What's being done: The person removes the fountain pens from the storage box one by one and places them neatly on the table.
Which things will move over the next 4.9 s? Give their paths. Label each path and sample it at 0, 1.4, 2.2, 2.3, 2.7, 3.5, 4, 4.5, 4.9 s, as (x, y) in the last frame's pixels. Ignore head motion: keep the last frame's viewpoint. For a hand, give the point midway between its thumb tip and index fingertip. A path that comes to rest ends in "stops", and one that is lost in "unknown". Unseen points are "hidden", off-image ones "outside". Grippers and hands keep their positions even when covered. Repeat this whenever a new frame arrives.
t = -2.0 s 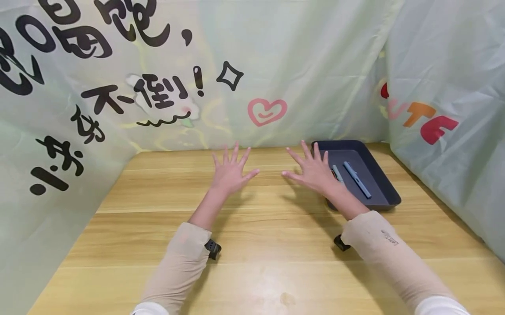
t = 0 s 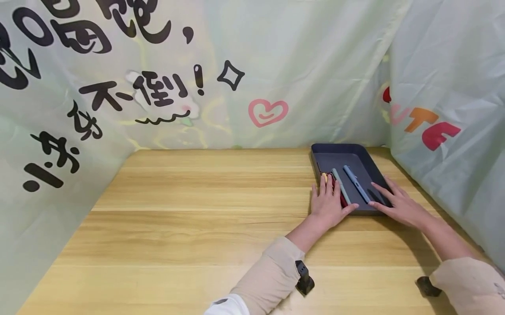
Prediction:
dark gray storage tray: (350, 178) (333, 179) (323, 181) (321, 181) (315, 180) (302, 181) (295, 182) (288, 182) (282, 182)
blue fountain pen: (357, 184) (339, 186) (330, 186) (329, 186) (322, 187) (310, 187) (303, 187) (296, 188) (291, 188)
gray-green fountain pen: (342, 187) (324, 188) (314, 188) (313, 188) (306, 189) (294, 190) (287, 190) (280, 191) (275, 192)
right hand: (378, 193) (360, 198) (349, 199) (348, 200) (341, 200) (327, 200) (319, 200) (311, 200) (305, 201)

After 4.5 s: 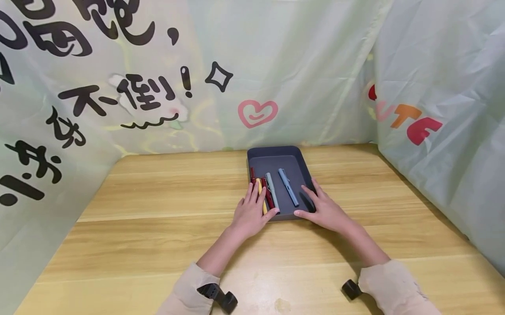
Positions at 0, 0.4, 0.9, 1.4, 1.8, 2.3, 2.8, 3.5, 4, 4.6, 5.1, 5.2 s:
dark gray storage tray: (280, 182) (274, 183) (268, 183) (262, 184) (257, 184) (251, 184) (245, 186) (241, 186) (237, 187) stops
blue fountain pen: (289, 187) (283, 188) (277, 188) (271, 188) (266, 188) (261, 189) (255, 190) (250, 191) (247, 192) stops
gray-green fountain pen: (273, 192) (268, 193) (262, 194) (255, 194) (250, 194) (245, 195) (239, 196) (233, 197) (229, 198) stops

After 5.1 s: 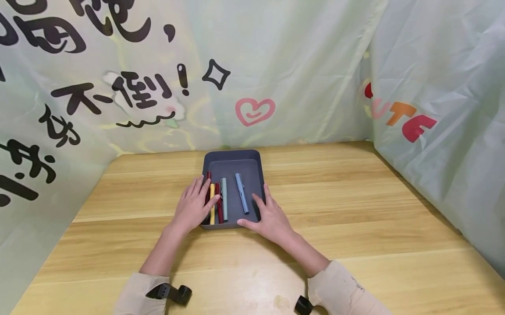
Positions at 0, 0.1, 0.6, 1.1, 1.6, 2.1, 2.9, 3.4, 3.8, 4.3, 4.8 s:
blue fountain pen: (242, 193) (242, 193) (242, 193) (242, 193) (241, 193) (240, 191) (248, 186) (258, 182) (266, 181) (273, 180) (277, 179)
right hand: (250, 209) (251, 208) (251, 191) (242, 195) (242, 199) (241, 197) (249, 192) (259, 189) (268, 187) (275, 185) (279, 184)

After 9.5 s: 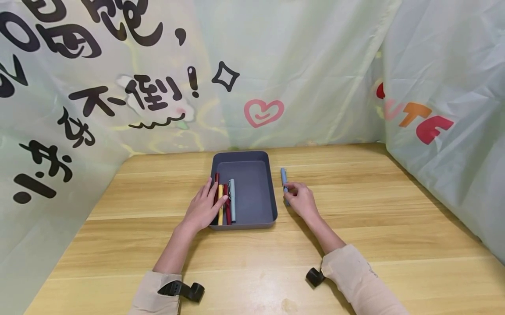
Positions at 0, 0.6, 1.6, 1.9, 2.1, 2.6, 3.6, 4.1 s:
right hand: (290, 190) (290, 187) (250, 191) (239, 196) (235, 200) (232, 208) (236, 209) (239, 207)

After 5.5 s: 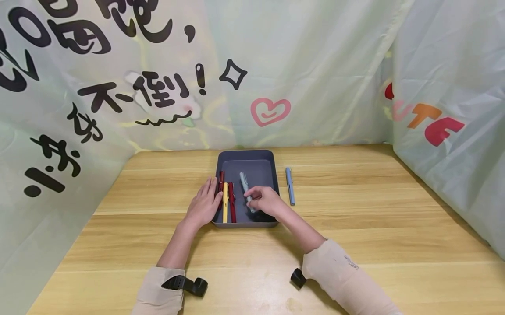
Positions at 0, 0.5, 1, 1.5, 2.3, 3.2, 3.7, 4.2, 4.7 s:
gray-green fountain pen: (248, 192) (253, 189) (265, 184) (279, 182) (298, 175) (302, 180) stops
right hand: (250, 202) (256, 198) (269, 194) (283, 190) (302, 183) (306, 187) stops

